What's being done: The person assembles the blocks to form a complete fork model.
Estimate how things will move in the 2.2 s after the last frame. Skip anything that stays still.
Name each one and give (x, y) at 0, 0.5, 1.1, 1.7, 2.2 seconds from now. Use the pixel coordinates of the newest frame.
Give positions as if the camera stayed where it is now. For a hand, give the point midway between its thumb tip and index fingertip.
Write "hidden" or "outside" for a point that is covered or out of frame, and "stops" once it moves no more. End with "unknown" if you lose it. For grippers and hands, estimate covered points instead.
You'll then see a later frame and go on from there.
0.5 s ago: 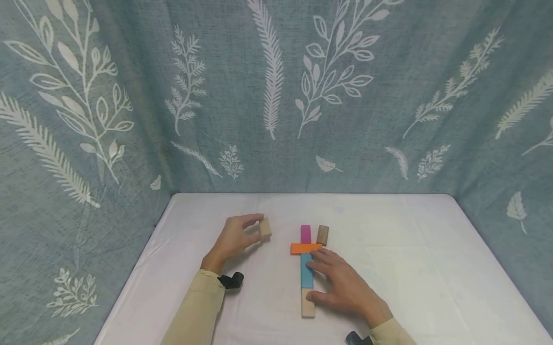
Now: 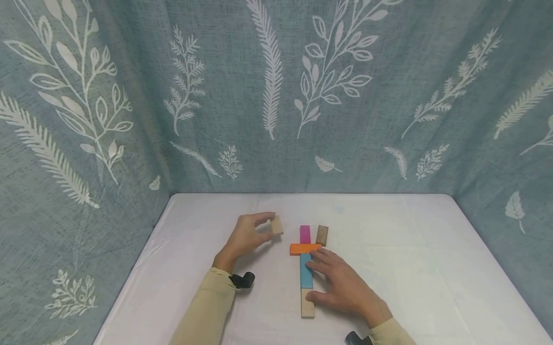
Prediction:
light natural wooden block: (276, 225) (285, 228) (288, 232) stops
left hand: (264, 223) (274, 227) (276, 229) stops

